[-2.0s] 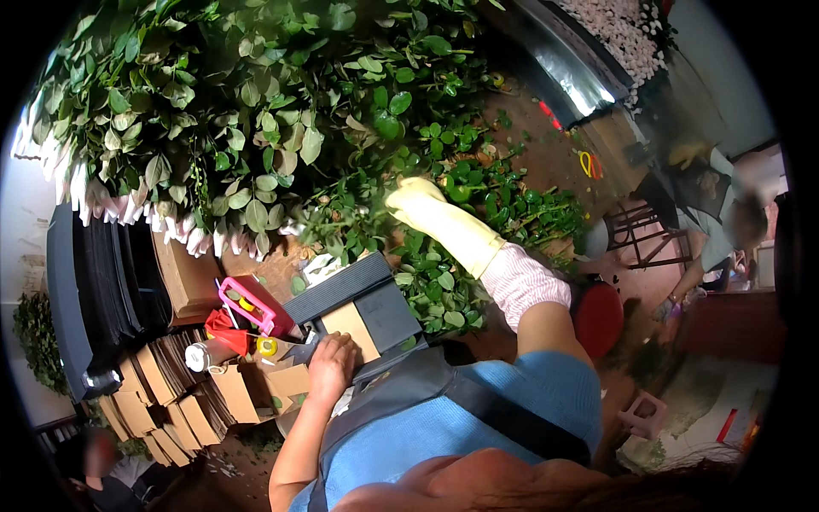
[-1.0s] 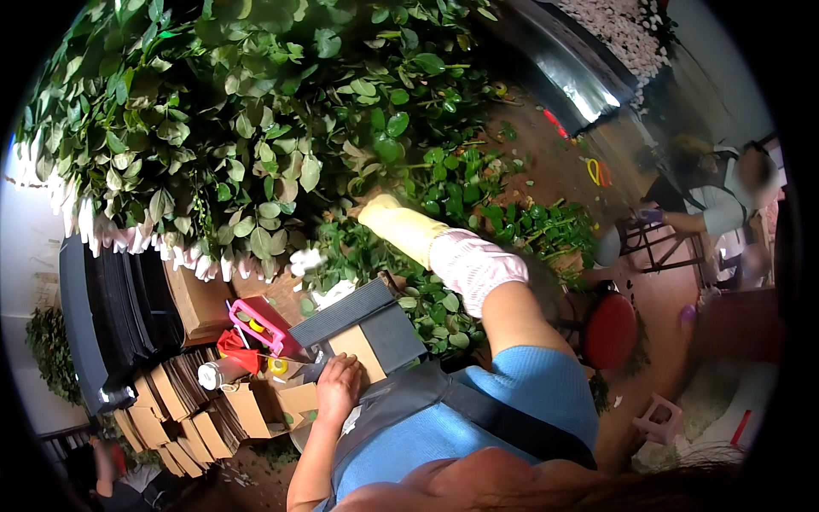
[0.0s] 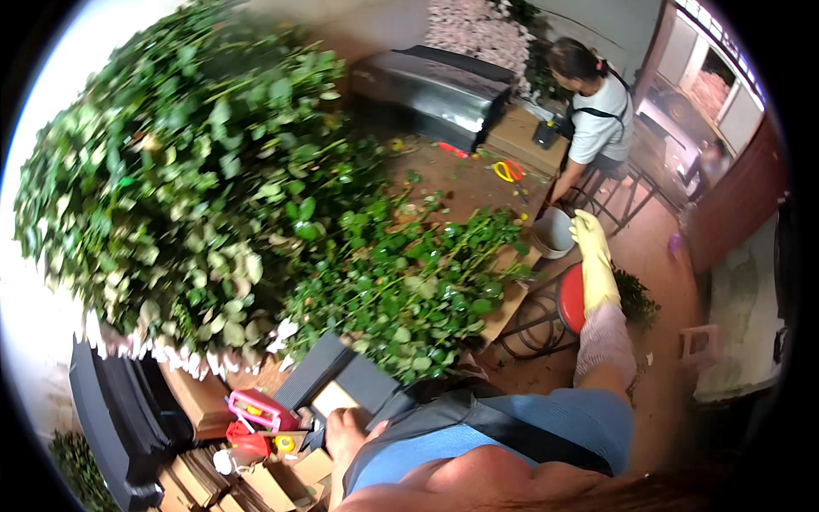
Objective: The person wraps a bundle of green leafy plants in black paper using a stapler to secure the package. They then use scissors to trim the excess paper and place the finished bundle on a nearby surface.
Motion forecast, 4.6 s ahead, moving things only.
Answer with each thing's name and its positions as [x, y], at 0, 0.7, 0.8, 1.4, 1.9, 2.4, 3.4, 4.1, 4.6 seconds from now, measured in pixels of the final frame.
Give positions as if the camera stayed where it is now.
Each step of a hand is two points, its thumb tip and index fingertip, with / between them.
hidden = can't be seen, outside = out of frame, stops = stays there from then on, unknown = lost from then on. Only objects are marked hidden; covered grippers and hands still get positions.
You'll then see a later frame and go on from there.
orange and yellow scissors: [499, 166] [499, 166] [499, 166] [496, 156] [385, 414] [279, 444] [127, 138] [160, 141] [180, 175]
left hand: [383, 425]/[349, 411] [358, 383]/[332, 402] [363, 379]/[332, 401] [367, 389]/[339, 397] [336, 417]/[321, 396] [248, 439]/[248, 425] [391, 424]/[372, 417] [381, 424]/[368, 415] [381, 428]/[365, 415]
right hand: [573, 217]/[571, 210] [517, 191]/[523, 186] [518, 185]/[524, 180] [505, 168]/[501, 171] [419, 396]/[419, 384] [277, 421]/[267, 410] [121, 170]/[160, 135] [160, 167]/[175, 130] [179, 191]/[195, 155]

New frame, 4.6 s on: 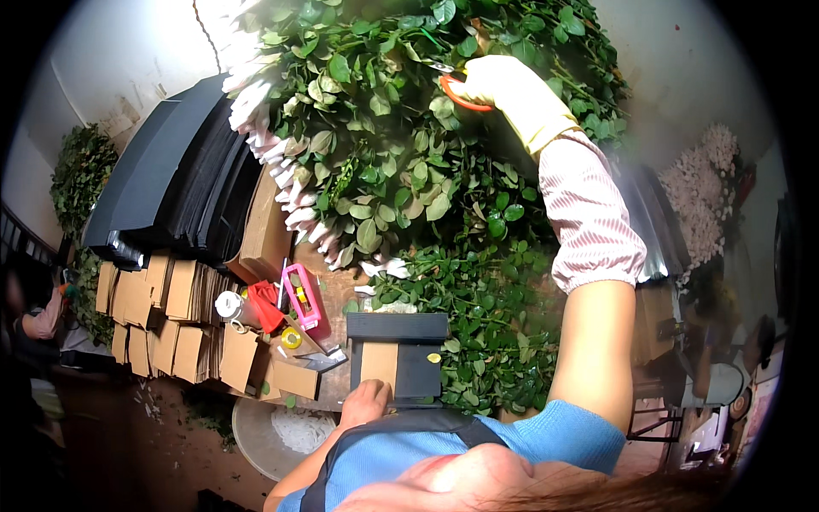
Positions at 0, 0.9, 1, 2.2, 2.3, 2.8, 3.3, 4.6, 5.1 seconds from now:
orange and yellow scissors: [456, 79] [428, 157] [431, 166] [592, 315] [594, 312] [434, 227] [459, 211] [591, 305] [594, 303]
left hand: [386, 408]/[387, 389] [385, 408]/[387, 386] [385, 408]/[387, 386] [389, 396]/[383, 387] [385, 389]/[382, 382] [397, 383]/[377, 367] stops
right hand: [451, 92]/[483, 81] [429, 168]/[455, 159] [432, 179]/[456, 165] [589, 317]/[593, 323] [591, 315]/[593, 317] [450, 239]/[452, 216] [458, 220]/[471, 202] [592, 301]/[598, 290] [437, 230]/[447, 225]

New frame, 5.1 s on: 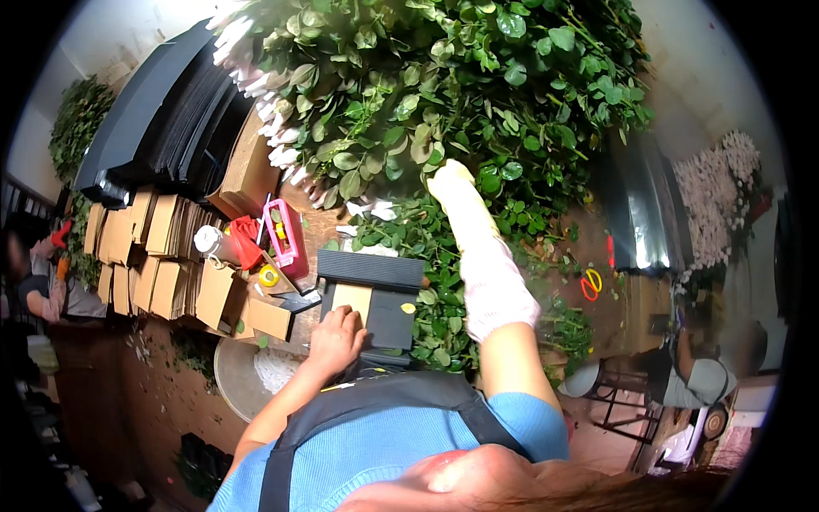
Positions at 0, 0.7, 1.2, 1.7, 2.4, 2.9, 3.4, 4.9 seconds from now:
leafy rose stem: hidden [448, 270] [448, 356] [456, 345] [431, 352] hidden hidden hidden
leafy rose stem: hidden hidden hidden hidden [427, 195] [449, 335] [433, 349] [433, 349]
white mesh bud sleeve: hidden hidden hidden hidden [280, 196] [336, 335] hidden hidden
left hand: [359, 337]/[350, 319] [334, 331]/[343, 323] [337, 316]/[346, 303] [343, 352]/[348, 336] [339, 348]/[342, 338] [342, 352]/[349, 318] [344, 336]/[343, 322] [347, 333]/[350, 305]
right hand: [416, 177]/[427, 172] [521, 276]/[513, 257] [487, 362]/[480, 356] [488, 350]/[484, 343] [416, 206]/[416, 202] [473, 341]/[469, 338] [380, 154]/[381, 147] [439, 322]/[439, 320]

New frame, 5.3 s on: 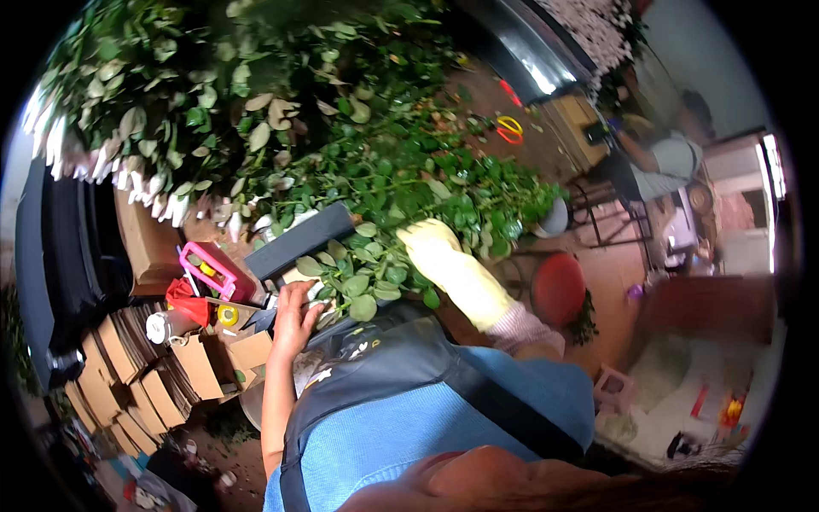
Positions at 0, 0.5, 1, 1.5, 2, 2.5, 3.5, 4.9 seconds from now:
leafy rose stem: hidden hidden [282, 179] [386, 229] [387, 239] [387, 239] hidden hidden
leafy rose stem: hidden hidden hidden hidden hidden [258, 129] [387, 231] [376, 231]
white mesh bud sleeve: hidden hidden hidden hidden hidden [196, 226] [289, 279] [274, 282]
white mesh bud sleeve: hidden hidden [201, 308] [275, 317] [299, 288] stops
left hand: [320, 307]/[311, 284] [321, 294]/[319, 282] [318, 294]/[310, 292] [313, 297]/[297, 278] [319, 295]/[302, 271] [321, 295]/[312, 281] [313, 288]/[296, 267] [261, 292]/[268, 294]
right hand: [409, 247]/[404, 235] [297, 163]/[283, 158] [272, 174]/[253, 176] [364, 239]/[343, 238] [378, 204]/[371, 197] [257, 129]/[253, 119] [395, 235]/[377, 225] [333, 256]/[338, 253]

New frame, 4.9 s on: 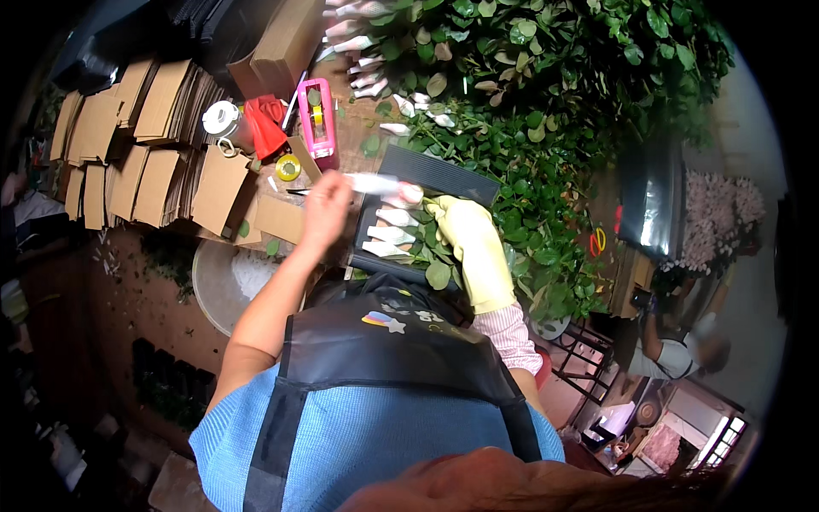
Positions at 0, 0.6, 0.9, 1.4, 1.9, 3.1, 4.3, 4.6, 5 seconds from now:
white mesh bud sleeve: [394, 216] [394, 216] [395, 216] [355, 217] hidden hidden hidden hidden hidden
white mesh bud sleeve: [389, 234] [389, 234] [389, 234] [389, 234] [338, 229] hidden hidden hidden hidden
left hand: [354, 182]/[355, 189] [361, 182]/[363, 196] [388, 221]/[371, 214] [376, 230]/[356, 221] [357, 233]/[337, 231] [371, 246]/[386, 197] [393, 247]/[384, 207] [394, 244]/[393, 212] [395, 233]/[387, 208]
right hand: [436, 210]/[436, 210] [433, 213]/[444, 208] [427, 228]/[441, 207] [423, 245]/[435, 206] [422, 248]/[419, 224] [427, 259]/[421, 258] [423, 244]/[424, 223] [414, 245]/[414, 225] [411, 230]/[419, 209]

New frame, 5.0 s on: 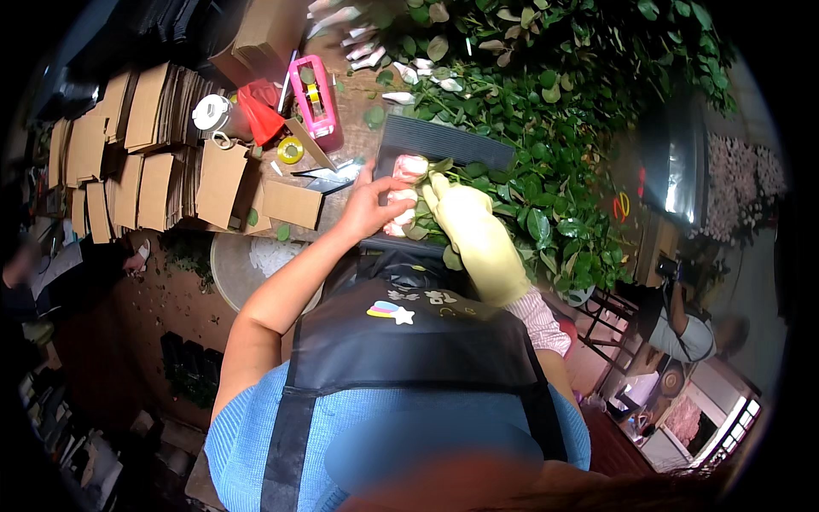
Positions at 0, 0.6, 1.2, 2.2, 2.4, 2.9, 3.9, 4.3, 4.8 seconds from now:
black corrugated wrapping paper: [436, 180] [436, 180] [436, 180] [436, 180] [436, 180] [431, 198] [429, 182] [428, 194] [426, 197]
brown cardboard piece: hidden hidden hidden [418, 199] [417, 196] [413, 195] [415, 168] hidden hidden
left hand: [408, 207]/[398, 181] [405, 189]/[397, 173] [412, 189]/[405, 172] [373, 184]/[370, 158] [410, 222]/[430, 163] [399, 230]/[417, 170] [405, 222]/[422, 207] [400, 222]/[414, 214] [324, 192]/[317, 157]
right hand: [425, 203]/[432, 180] [427, 190]/[423, 185] [414, 206]/[423, 164] [433, 196]/[436, 203] [427, 192]/[433, 201] [449, 270]/[443, 258] [437, 142]/[434, 120] [418, 195]/[420, 181] [430, 222]/[413, 186]

